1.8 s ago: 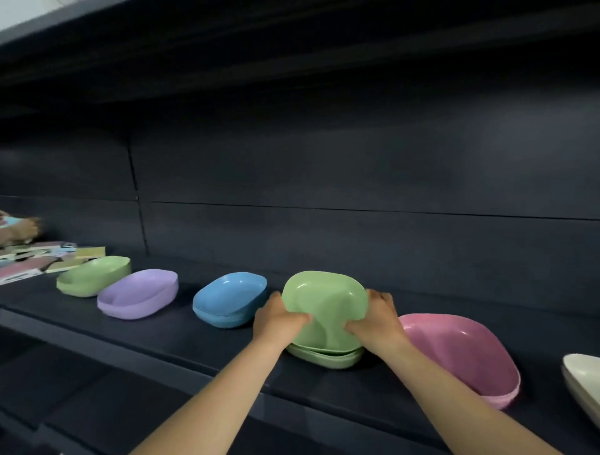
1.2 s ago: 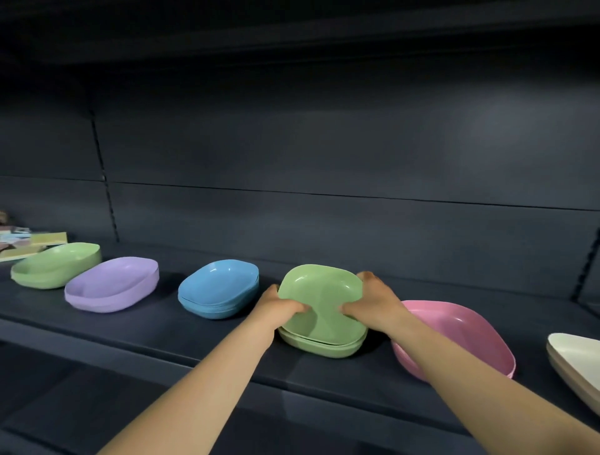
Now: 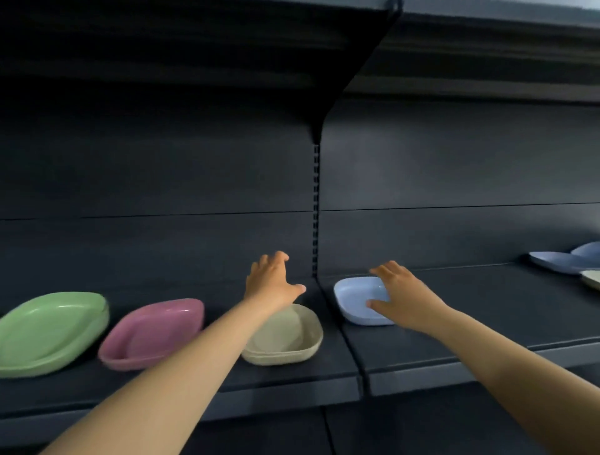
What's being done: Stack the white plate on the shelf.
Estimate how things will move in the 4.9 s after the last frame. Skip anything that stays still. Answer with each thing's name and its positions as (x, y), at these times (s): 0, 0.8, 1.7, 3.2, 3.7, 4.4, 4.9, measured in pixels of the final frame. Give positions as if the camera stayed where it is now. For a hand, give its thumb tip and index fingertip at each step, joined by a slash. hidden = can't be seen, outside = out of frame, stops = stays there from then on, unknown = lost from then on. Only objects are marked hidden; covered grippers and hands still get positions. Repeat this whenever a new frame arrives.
pale blue square plate: (366, 300) (363, 286) outside (338, 285) (394, 339) stops
left hand: (303, 283)/(286, 254) (345, 289)/(338, 283) outside (306, 288)/(298, 272) (364, 309)/(343, 276) outside/(585, 270) (557, 257)/(549, 263)
right hand: (365, 298)/(369, 266) (379, 288)/(376, 277) outside (362, 279)/(359, 267) (417, 316)/(415, 312) outside outside

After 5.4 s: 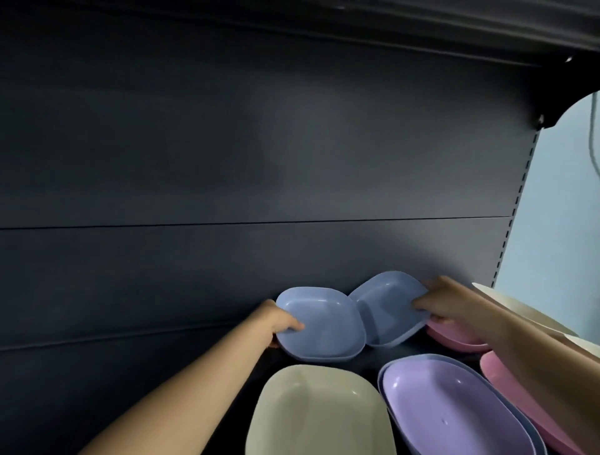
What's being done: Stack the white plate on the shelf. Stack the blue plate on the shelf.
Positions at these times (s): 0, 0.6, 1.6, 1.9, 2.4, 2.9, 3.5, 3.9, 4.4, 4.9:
pale blue square plate: (320, 324) (173, 291) hidden outside outside outside outside hidden hidden hidden
pale blue square plate: (390, 309) (292, 249) outside outside outside outside outside outside stops
off-white square plate: (321, 416) (321, 416) (321, 416) (321, 416) (321, 416) (321, 416) (321, 416) (321, 416) (321, 416) (268, 378)
purple square plate: (457, 410) (457, 410) (457, 410) (457, 410) (457, 410) (457, 410) (457, 410) (457, 410) (457, 410) (441, 396)
left hand: (303, 324)/(284, 313) (148, 321)/(143, 305) unknown
right hand: (420, 309)/(422, 312) (315, 266)/(320, 265) outside outside outside outside outside outside outside/(454, 373) (442, 384)/(438, 349)

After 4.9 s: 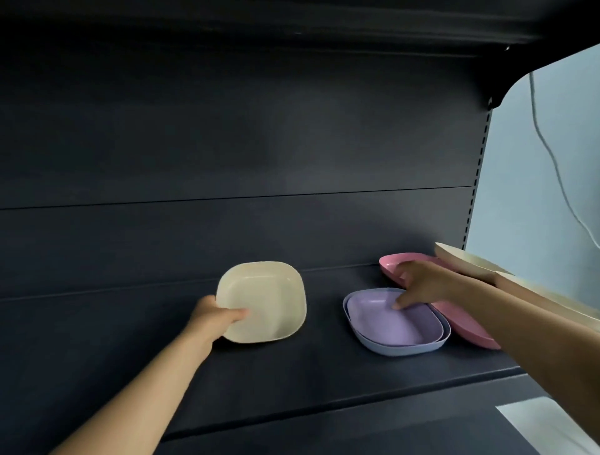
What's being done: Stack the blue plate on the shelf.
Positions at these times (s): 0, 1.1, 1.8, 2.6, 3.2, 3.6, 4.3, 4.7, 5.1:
off-white square plate: (262, 301) (252, 297) (238, 291) (205, 299) outside hidden outside outside outside
purple square plate: (394, 318) (347, 323) (347, 322) (319, 281) outside outside outside outside outside
left hand: (250, 312)/(239, 304) (240, 306)/(233, 296) (225, 298)/(216, 289) (191, 304)/(182, 297) outside outside outside outside outside
right hand: (391, 306)/(393, 285) (355, 319)/(374, 305) (357, 296)/(376, 293) (331, 254)/(330, 263) outside outside outside outside outside

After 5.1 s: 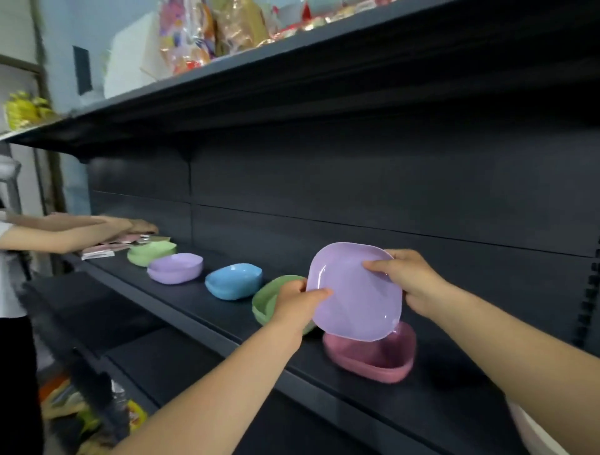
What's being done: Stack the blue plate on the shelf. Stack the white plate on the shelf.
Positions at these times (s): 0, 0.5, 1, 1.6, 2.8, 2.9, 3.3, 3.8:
purple square plate: (354, 291) (157, 263) (166, 251) (167, 259) hidden hidden hidden hidden
left hand: (329, 291)/(325, 290) (153, 263)/(152, 261) (165, 253)/(164, 249) (168, 267)/(176, 253) (388, 395)/(415, 341) outside/(530, 397) unknown
right hand: (365, 266)/(363, 266) (190, 260)/(189, 257) (192, 255)/(186, 249) (189, 269)/(187, 256) outside/(548, 417) outside unknown

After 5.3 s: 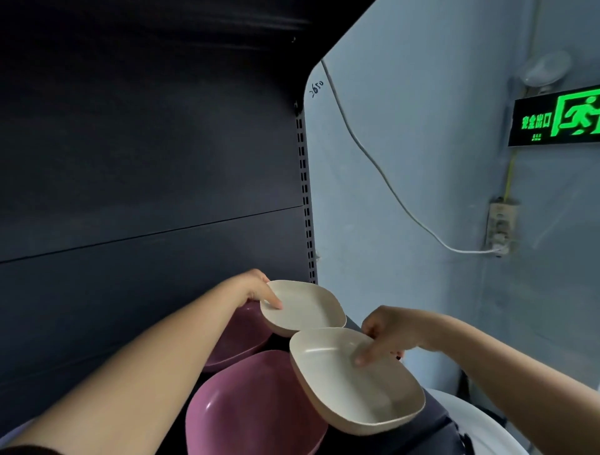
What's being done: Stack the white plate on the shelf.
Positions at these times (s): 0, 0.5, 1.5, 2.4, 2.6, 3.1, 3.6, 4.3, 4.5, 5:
off-white square plate: (302, 307) (270, 272) hidden hidden hidden hidden hidden hidden hidden hidden
off-white square plate: (356, 378) (341, 352) hidden hidden hidden hidden hidden hidden hidden hidden
left hand: (282, 308)/(272, 295) (243, 271)/(236, 264) unknown
right hand: (352, 364)/(365, 356) (339, 304)/(347, 311) unknown

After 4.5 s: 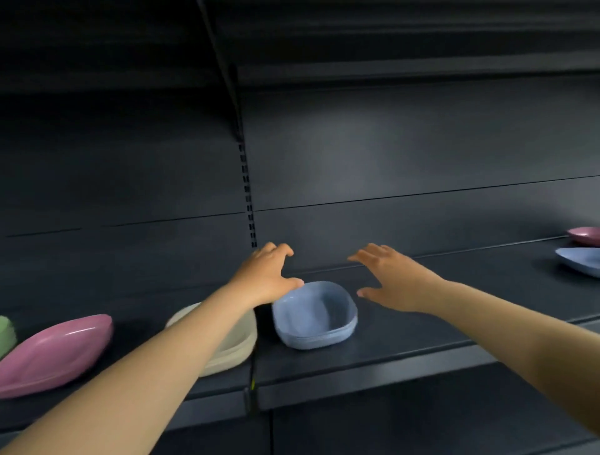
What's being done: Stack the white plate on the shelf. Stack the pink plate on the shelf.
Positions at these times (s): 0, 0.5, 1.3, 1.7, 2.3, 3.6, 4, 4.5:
pale blue square plate: (582, 260) (582, 260) (590, 271) (590, 273) (598, 255) (303, 300) (315, 300) (319, 306)
pink square plate: outside outside outside outside outside (401, 265) (383, 268) (387, 263)
left hand: (304, 279)/(293, 250) (580, 279)/(538, 253) (599, 274)/(558, 245) (597, 275)/(551, 250) (599, 261)/(585, 257) (290, 309)/(273, 311) (300, 301)/(287, 303) (312, 301)/(284, 285)
right hand: (354, 287)/(346, 251) outside outside outside outside (412, 284)/(412, 279) (393, 281)/(394, 280) (395, 278)/(396, 276)

